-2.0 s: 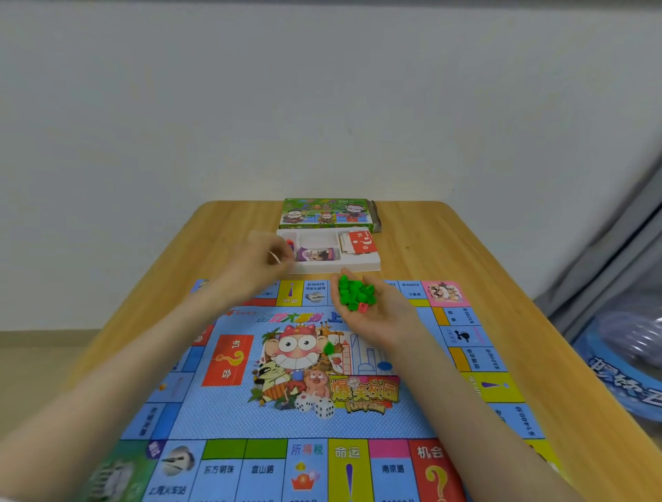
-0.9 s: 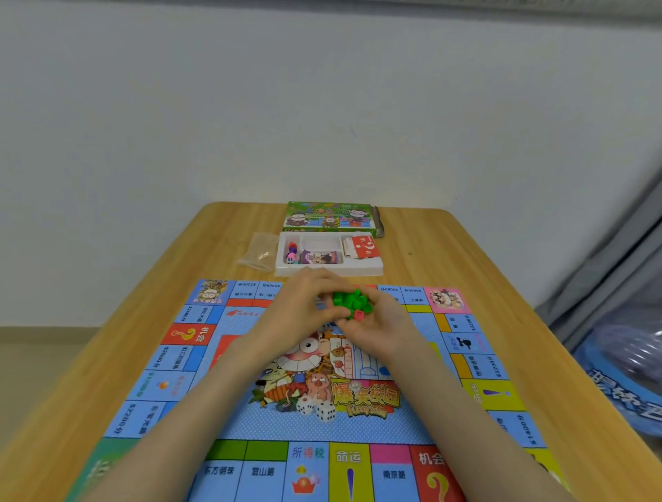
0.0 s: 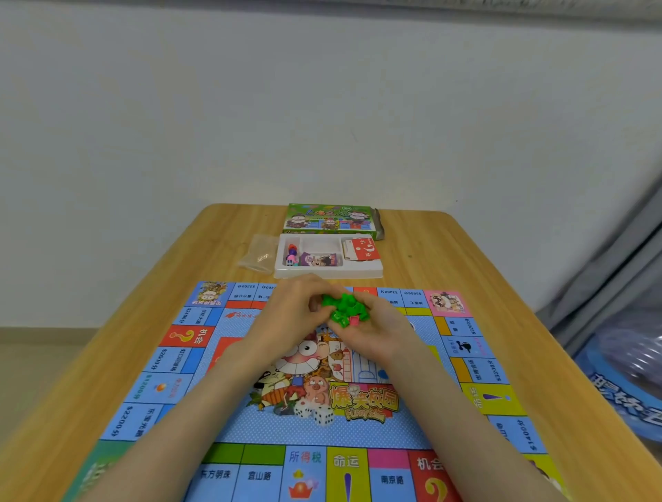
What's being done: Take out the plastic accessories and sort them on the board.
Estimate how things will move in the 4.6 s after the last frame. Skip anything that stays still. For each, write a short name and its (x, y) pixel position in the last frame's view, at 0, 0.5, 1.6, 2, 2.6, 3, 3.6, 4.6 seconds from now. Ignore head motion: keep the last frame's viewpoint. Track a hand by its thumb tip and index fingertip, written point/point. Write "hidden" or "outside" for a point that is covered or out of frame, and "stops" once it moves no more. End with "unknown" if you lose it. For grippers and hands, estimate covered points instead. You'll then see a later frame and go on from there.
left hand: (331, 306)/(343, 292) (338, 304)/(346, 283) (281, 315)/(291, 299) (299, 325)/(298, 302) (300, 316)/(299, 293) (329, 377)/(336, 366) (265, 311)/(271, 304) (308, 301)/(314, 277)

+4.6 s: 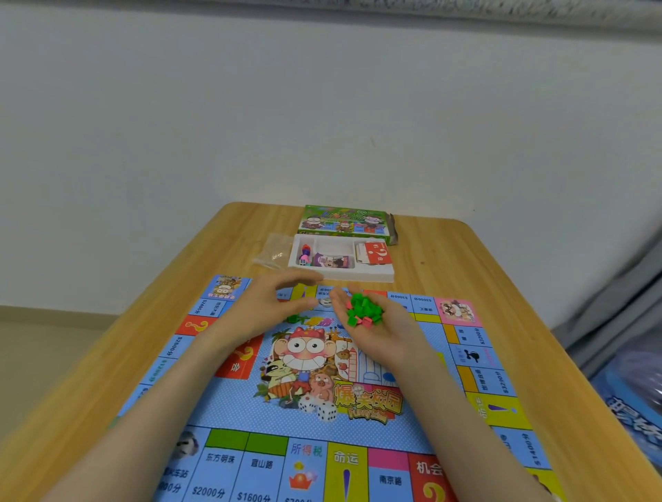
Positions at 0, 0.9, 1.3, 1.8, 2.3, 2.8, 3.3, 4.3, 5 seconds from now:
green plastic house pieces: (364, 308) (363, 308) (363, 308) (358, 312) (355, 318) stops
pink plastic hotel pieces: (364, 321) (361, 321) (361, 321) (355, 324) (351, 329) (355, 326) (357, 326) (352, 327) (351, 327)
left hand: (319, 300)/(325, 276) (309, 306)/(308, 301) (313, 319)/(322, 303) (351, 309)/(359, 285) (347, 319)/(352, 307) (322, 285)/(327, 269) (276, 315)/(286, 300) (346, 315)/(358, 296) (333, 310)/(343, 300)
right hand: (358, 293)/(339, 288) (358, 293)/(337, 288) (358, 293)/(338, 288) (347, 294)/(328, 290) (343, 303)/(322, 300) stops

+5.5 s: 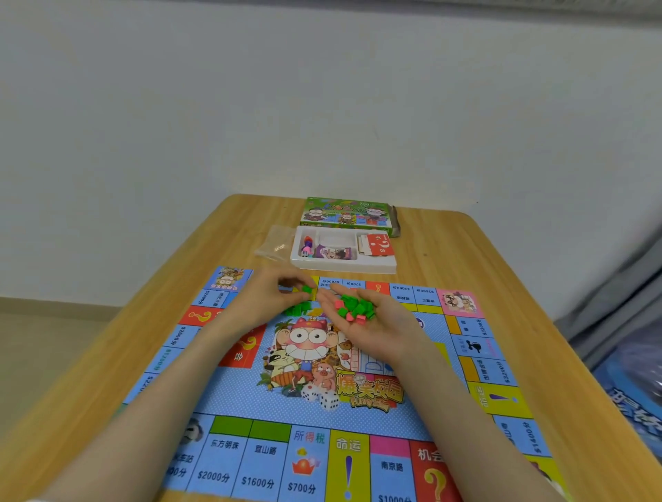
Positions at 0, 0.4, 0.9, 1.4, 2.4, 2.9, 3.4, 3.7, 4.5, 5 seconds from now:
pink plastic hotel pieces: (352, 316) (353, 316) (355, 313) (355, 313) (359, 316) (352, 316) (354, 313) (354, 313) (353, 313) (362, 308)
left hand: (308, 296)/(316, 287) (319, 309)/(324, 300) (313, 304)/(321, 301) (286, 323)/(297, 280) (357, 303)/(360, 277) (355, 303)/(361, 294) (307, 273)/(312, 263) (303, 296)/(309, 288) (346, 313)/(349, 301) (307, 284)/(304, 282)
right hand: (349, 290)/(324, 293) (350, 290)/(325, 292) (350, 289)/(329, 287) (350, 289)/(329, 286) (355, 285)/(329, 282) (360, 284)/(332, 286) (361, 283)/(325, 291) (361, 283)/(325, 291) (359, 284)/(322, 285) (370, 281)/(336, 286)

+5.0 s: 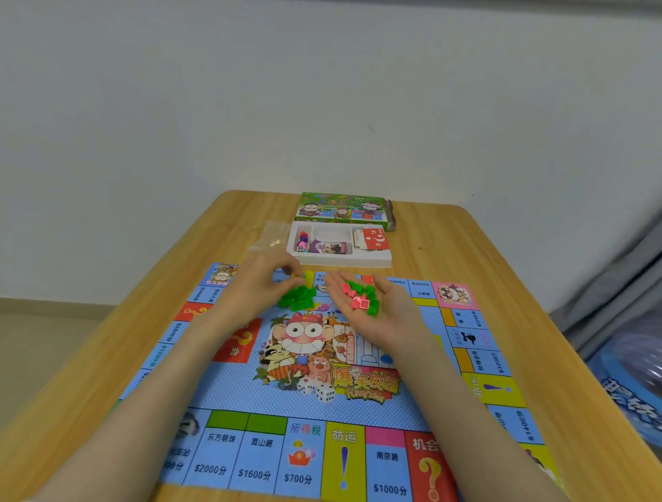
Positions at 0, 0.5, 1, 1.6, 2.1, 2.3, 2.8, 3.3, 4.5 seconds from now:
green plastic house pieces: (364, 296) (363, 296) (359, 302) (355, 303) (358, 303) (357, 303) (358, 301) (422, 282) (424, 284)
pink plastic hotel pieces: (358, 301) (356, 302) (346, 306) (342, 305) (349, 307) (346, 307) (350, 303) (417, 285) (420, 288)
left hand: (302, 278)/(300, 277) (323, 284)/(319, 278) (344, 309)/(346, 296) (343, 305)/(346, 295) (338, 302)/(344, 297) (338, 302)/(345, 293) (337, 298)/(343, 291) (375, 303)/(378, 301) (373, 306)/(379, 294)
right hand: (365, 275)/(331, 280) (364, 273)/(328, 277) (352, 277)/(317, 280) (350, 279)/(319, 283) (355, 280)/(326, 284) (353, 279)/(321, 284) (358, 281)/(329, 285) (426, 263)/(396, 256) (425, 268)/(400, 255)

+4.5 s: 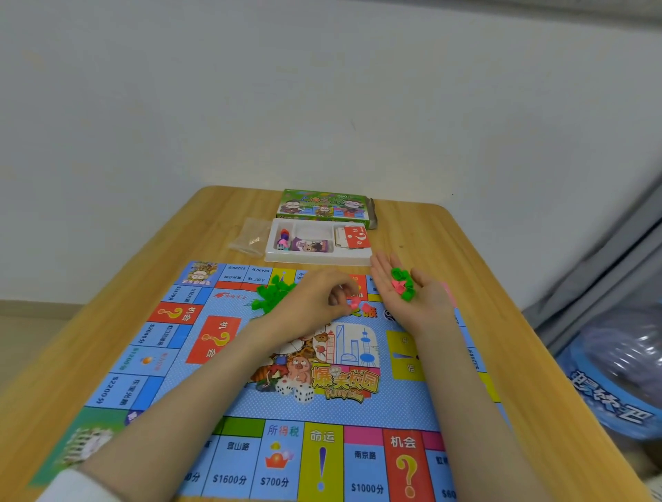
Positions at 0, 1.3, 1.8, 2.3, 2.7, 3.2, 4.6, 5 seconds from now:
green plastic house pieces: (403, 283) (372, 293) (372, 293) (375, 288) (398, 286) (405, 284) (274, 296) (274, 294)
pink plastic hotel pieces: (399, 287) (356, 292) (356, 295) (362, 287) (353, 300) stops
left hand: (353, 305)/(359, 293) (358, 293)/(371, 287) (363, 296)/(367, 292) (369, 289)/(368, 283) (353, 299)/(350, 294) (334, 273)/(338, 266) (268, 252)/(284, 254) (258, 240)/(280, 248)
right hand: (405, 266)/(380, 253) (361, 269)/(336, 264) (362, 272)/(344, 267) (364, 271)/(345, 262) (393, 270)/(389, 252) (404, 269)/(394, 251) (307, 265)/(292, 259) (294, 252)/(279, 251)

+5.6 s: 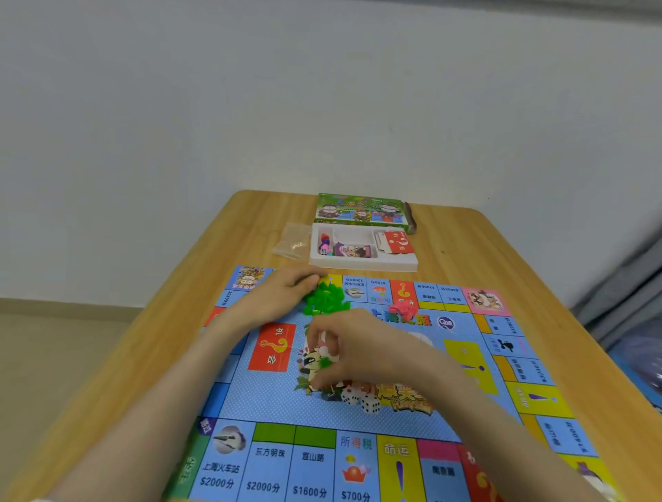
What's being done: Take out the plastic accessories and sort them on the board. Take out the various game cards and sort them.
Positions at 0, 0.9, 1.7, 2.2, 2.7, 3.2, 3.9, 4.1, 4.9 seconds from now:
stack of purple play money cards: (353, 250) (353, 250) (353, 250) (353, 250) (349, 250) (349, 250) (356, 239) (373, 233) (372, 317)
left hand: (315, 276)/(328, 270) (318, 249)/(336, 260) (316, 312)/(324, 276) (312, 294)/(313, 268) (294, 255)/(299, 266) (332, 320)/(334, 271) (333, 302)/(330, 258) (328, 250)/(328, 236) (370, 304)/(371, 319)
right hand: (306, 377)/(309, 347) (324, 274)/(311, 259) (316, 316)/(319, 268) (340, 273)/(344, 257) (356, 251)/(367, 251) (362, 250)/(368, 248) (368, 230)/(370, 240) (386, 227)/(396, 221) (365, 330)/(366, 300)

